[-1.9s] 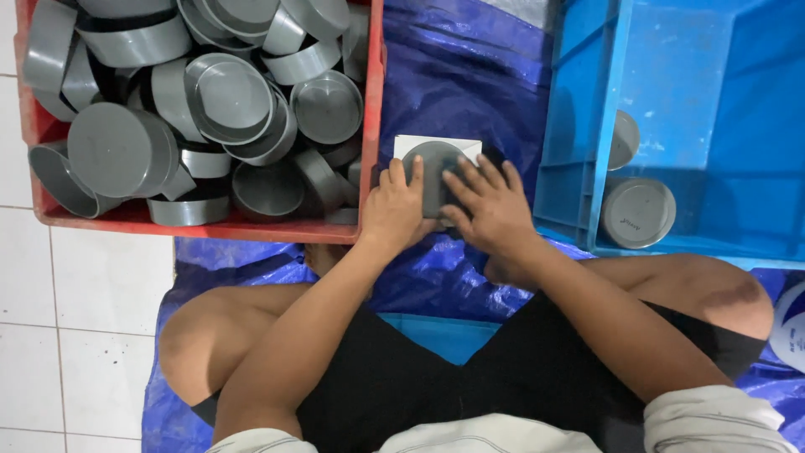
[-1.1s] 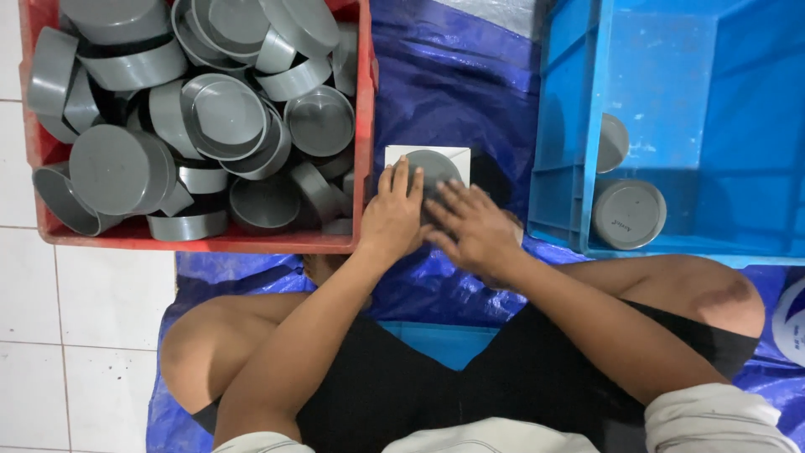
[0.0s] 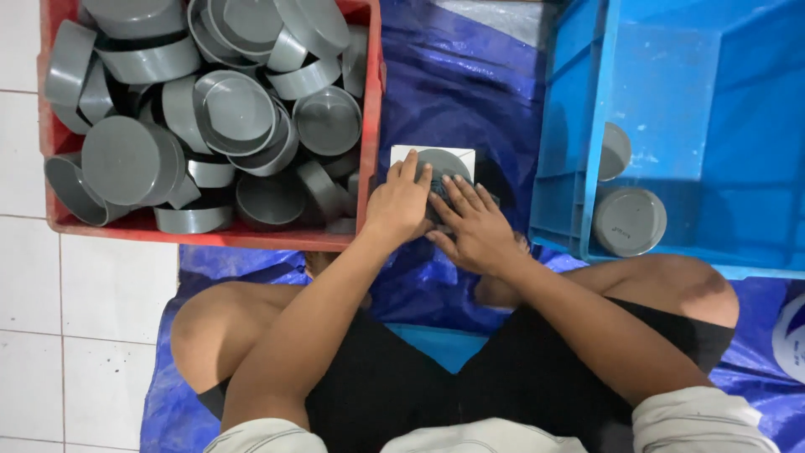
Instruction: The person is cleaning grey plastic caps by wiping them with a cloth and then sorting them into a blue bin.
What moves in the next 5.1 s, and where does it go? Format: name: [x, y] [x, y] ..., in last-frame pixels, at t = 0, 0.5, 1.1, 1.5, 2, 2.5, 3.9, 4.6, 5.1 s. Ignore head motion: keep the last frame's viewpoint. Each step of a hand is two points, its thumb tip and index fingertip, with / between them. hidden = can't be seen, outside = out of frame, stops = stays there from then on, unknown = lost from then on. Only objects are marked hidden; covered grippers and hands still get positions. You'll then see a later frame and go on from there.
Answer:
small dark teal cloth: [452, 191] [448, 184] [454, 187] [452, 190] [448, 196] [447, 173] [458, 188] [458, 194] [449, 184]
right hand: [426, 235]/[429, 196] [428, 232]/[433, 186] [433, 223]/[442, 181] [433, 230]/[439, 189] [425, 246]/[434, 197] [422, 234]/[441, 175] [442, 238]/[449, 189] [442, 232]/[453, 192] [437, 217]/[447, 177]

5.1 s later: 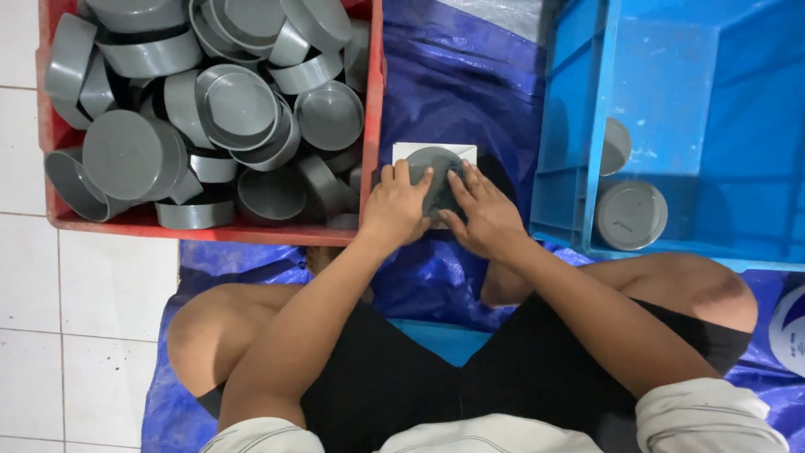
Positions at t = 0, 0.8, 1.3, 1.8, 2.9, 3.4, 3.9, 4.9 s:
small dark teal cloth: [452, 180] [451, 192] [449, 201] [455, 183] stops
right hand: [440, 213]/[449, 173] [436, 227]/[436, 195] [427, 239]/[430, 207] [442, 216]/[446, 187] [438, 210]/[450, 175] [446, 208]/[456, 172] stops

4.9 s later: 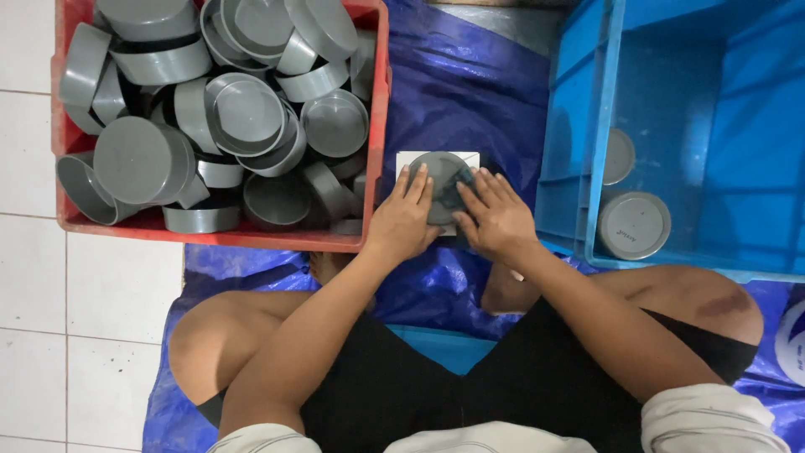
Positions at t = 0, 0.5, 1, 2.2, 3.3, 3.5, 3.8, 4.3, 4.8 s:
right hand: [453, 213]/[458, 184] [454, 215]/[459, 185] [430, 242]/[434, 202] [449, 218]/[457, 187] [463, 194]/[450, 180] [436, 229]/[425, 210] [454, 205]/[455, 181] [447, 220]/[460, 178] [445, 222]/[454, 181]

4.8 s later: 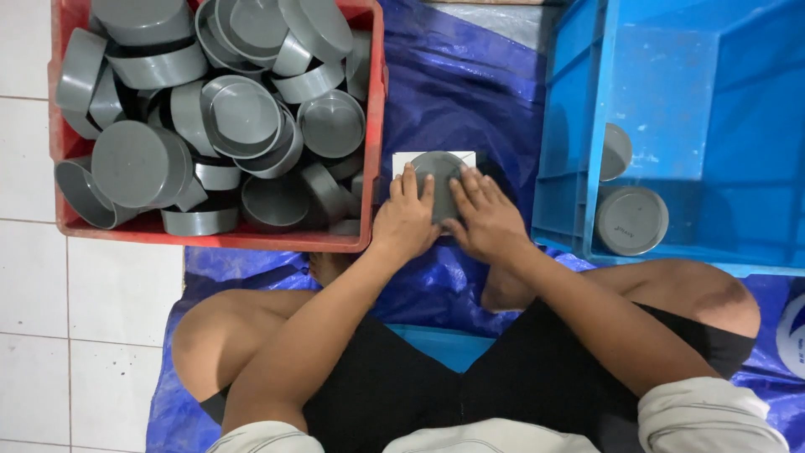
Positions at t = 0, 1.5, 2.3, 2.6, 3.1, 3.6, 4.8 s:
left hand: [444, 226]/[429, 177] [434, 220]/[432, 173] [433, 232]/[434, 178] [427, 227]/[441, 179] [431, 229]/[432, 175] [424, 219]/[435, 176] [427, 222]/[435, 177]
right hand: [442, 221]/[451, 180] [438, 231]/[448, 186] [447, 215]/[454, 181] [430, 235]/[432, 208] [433, 232]/[432, 213] [426, 243]/[431, 206] [451, 215]/[441, 209]

